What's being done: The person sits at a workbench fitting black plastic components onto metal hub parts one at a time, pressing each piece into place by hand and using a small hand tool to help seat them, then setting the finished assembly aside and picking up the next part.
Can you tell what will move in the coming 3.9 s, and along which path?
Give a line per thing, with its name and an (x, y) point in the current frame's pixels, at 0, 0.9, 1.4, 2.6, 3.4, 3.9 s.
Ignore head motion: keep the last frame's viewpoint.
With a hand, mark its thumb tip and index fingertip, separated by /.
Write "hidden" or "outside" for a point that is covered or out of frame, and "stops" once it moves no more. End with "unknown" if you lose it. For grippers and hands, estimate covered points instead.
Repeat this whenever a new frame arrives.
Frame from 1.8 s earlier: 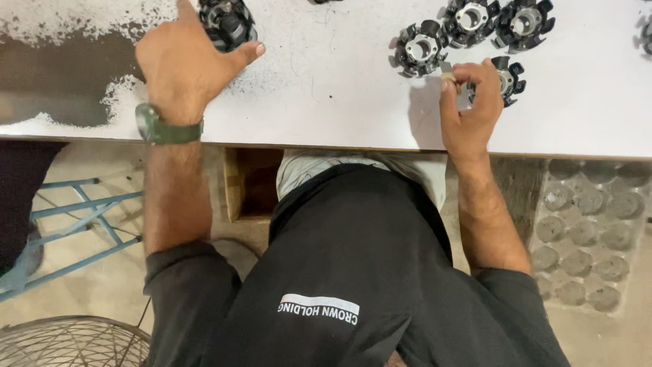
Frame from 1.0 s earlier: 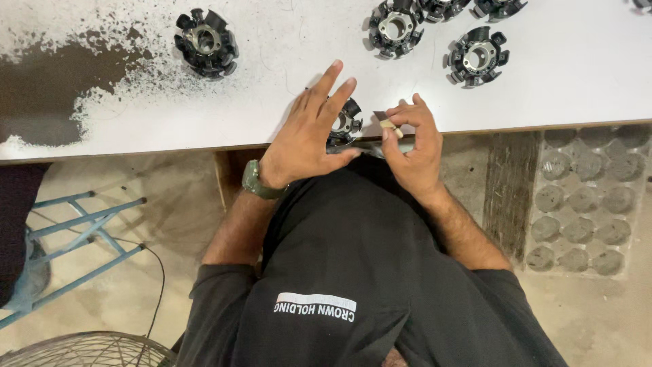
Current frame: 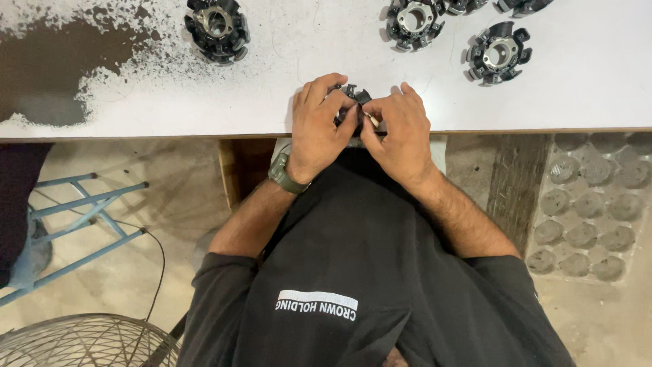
small blade with taped handle: (371, 119) (356, 126) (370, 115) (367, 130) (380, 117) (432, 66)
black stator with metal hub: (348, 110) (334, 115) (340, 111) (346, 125) (371, 115) (413, 56)
black stator with metal hub: (216, 25) (216, 25) (216, 25) (216, 25) (216, 25) (277, 79)
left hand: (353, 112)/(350, 107) (334, 117)/(328, 116) (338, 107)/(332, 92) (335, 117)/(334, 110) (305, 100)/(295, 87) (302, 112)/(270, 26)
right hand: (367, 118)/(369, 109) (351, 124)/(350, 116) (364, 111)/(368, 105) (360, 127)/(360, 119) (377, 117)/(377, 109) (424, 58)/(430, 55)

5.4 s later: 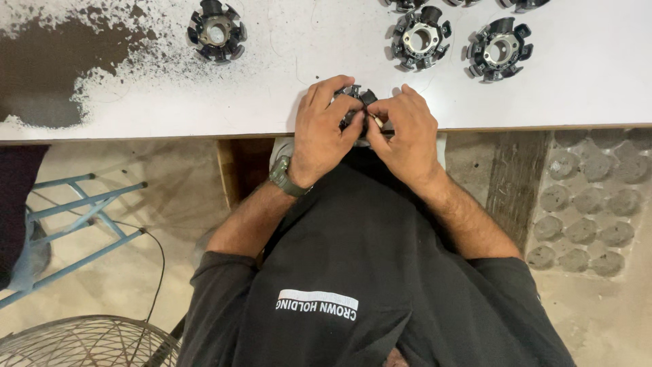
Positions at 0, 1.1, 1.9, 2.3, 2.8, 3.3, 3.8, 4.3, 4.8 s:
small blade with taped handle: (375, 119) (386, 119) (385, 107) (378, 118) (375, 121) (375, 123) (370, 123) (413, 103) (438, 43)
black stator with metal hub: (351, 110) (353, 109) (356, 110) (358, 113) (356, 112) (357, 114) (357, 114) (397, 96) (424, 42)
black stator with metal hub: (217, 33) (217, 33) (217, 33) (217, 33) (217, 33) (217, 33) (217, 33) (217, 33) (340, 108)
left hand: (358, 117)/(356, 108) (346, 109)/(337, 98) (344, 107)/(349, 97) (348, 102)/(351, 91) (340, 110)/(341, 101) (342, 111)/(342, 102) (339, 116)/(340, 108) (274, 58)/(202, 13) (354, 136)/(353, 60)
right hand: (372, 116)/(374, 109) (379, 114)/(383, 109) (379, 104)/(383, 100) (370, 117)/(373, 108) (368, 117)/(369, 111) (367, 120)/(370, 113) (363, 119)/(366, 114) (400, 94)/(403, 90) (434, 41)/(435, 35)

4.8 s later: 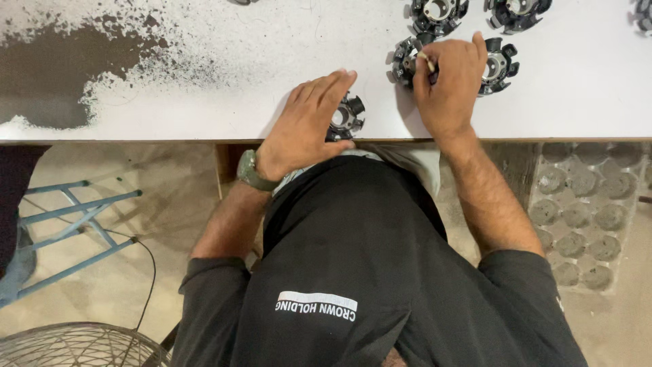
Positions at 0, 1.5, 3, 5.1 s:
small blade with taped handle: (428, 63) (366, 126) (376, 117) (417, 95)
black stator with metal hub: (416, 61) (481, 5) stops
black stator with metal hub: (338, 116) (342, 116) (349, 117) (397, 90)
left hand: (351, 147)/(350, 75) (343, 119)/(339, 116) (344, 108)/(347, 97) (258, 33)/(218, 6)
right hand: (424, 61)/(426, 55) (363, 127)/(364, 118) (370, 115)/(371, 108) (409, 89)/(412, 84)

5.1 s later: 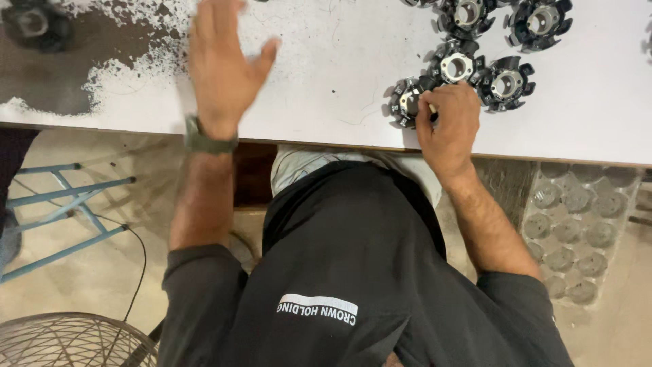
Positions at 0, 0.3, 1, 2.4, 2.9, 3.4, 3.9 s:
small blade with taped handle: (431, 109) (466, 52) (437, 121) (391, 127) (390, 131) (401, 125) (397, 121)
black stator with metal hub: (413, 103) (453, 56) (477, 49) stops
black stator with metal hub: hidden outside (363, 100) (369, 114) (369, 116) stops
left hand: (278, 35)/(241, 6) (302, 19)/outside (389, 122)/(371, 46) (371, 117)/(369, 112) (368, 118)/(366, 112) (366, 112)/(369, 92) (362, 122)/(368, 110)
right hand: (423, 102)/(428, 98) (458, 50)/(463, 45) (436, 130)/(446, 124) (387, 125)/(392, 119) (387, 127)/(388, 120) (396, 123)/(401, 117) (390, 120)/(394, 113)

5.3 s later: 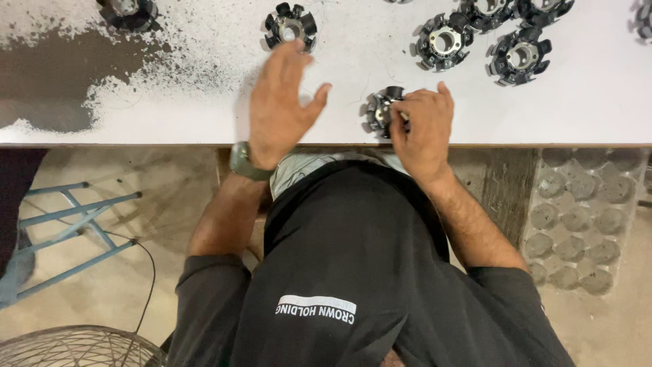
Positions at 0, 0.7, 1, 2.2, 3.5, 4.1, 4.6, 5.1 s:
small blade with taped handle: (402, 115) (412, 102) (377, 114) (367, 114) (373, 108) (369, 116) (365, 117) (355, 109)
black stator with metal hub: (390, 112) (441, 69) stops
black stator with metal hub: (289, 30) (343, 103) (345, 104) (343, 106) (343, 109) (347, 113) stops
left hand: (328, 83)/(309, 56) (358, 121)/(353, 89) (349, 112)/(345, 99) (345, 108)/(337, 114) (338, 101)/(340, 90) (338, 103)/(341, 93) (332, 109)/(334, 99) (336, 115)/(336, 105)
right hand: (397, 111)/(398, 104) (413, 104)/(419, 98) (379, 120)/(384, 110) (363, 114)/(364, 105) (367, 106)/(371, 101) (364, 117)/(366, 106) (359, 117)/(359, 106) (358, 113)/(357, 105)

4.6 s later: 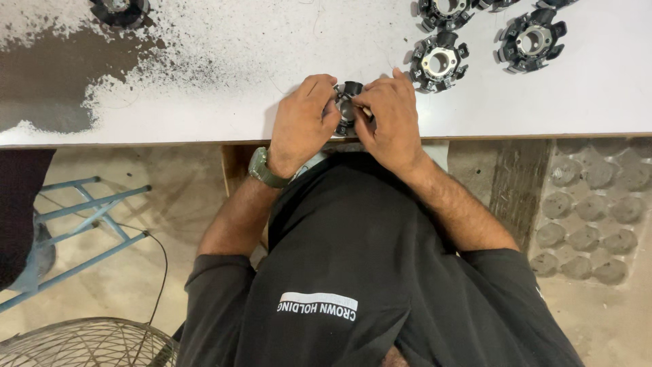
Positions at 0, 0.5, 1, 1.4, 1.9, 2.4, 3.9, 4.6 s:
small blade with taped handle: (365, 111) (354, 103) (399, 77) (407, 102) (384, 120) (374, 129) (373, 121) (380, 112)
black stator with metal hub: (345, 108) (349, 108) (384, 33) stops
black stator with metal hub: (120, 6) (120, 6) (218, 41) (274, 61) (345, 114) (347, 118) (346, 116) (350, 118)
right hand: (359, 112)/(358, 100) (358, 107)/(356, 99) (397, 77)/(403, 68) (406, 107)/(416, 99) (385, 125)/(391, 116) (368, 128)/(369, 119) (369, 120)/(367, 111) (372, 109)/(377, 104)

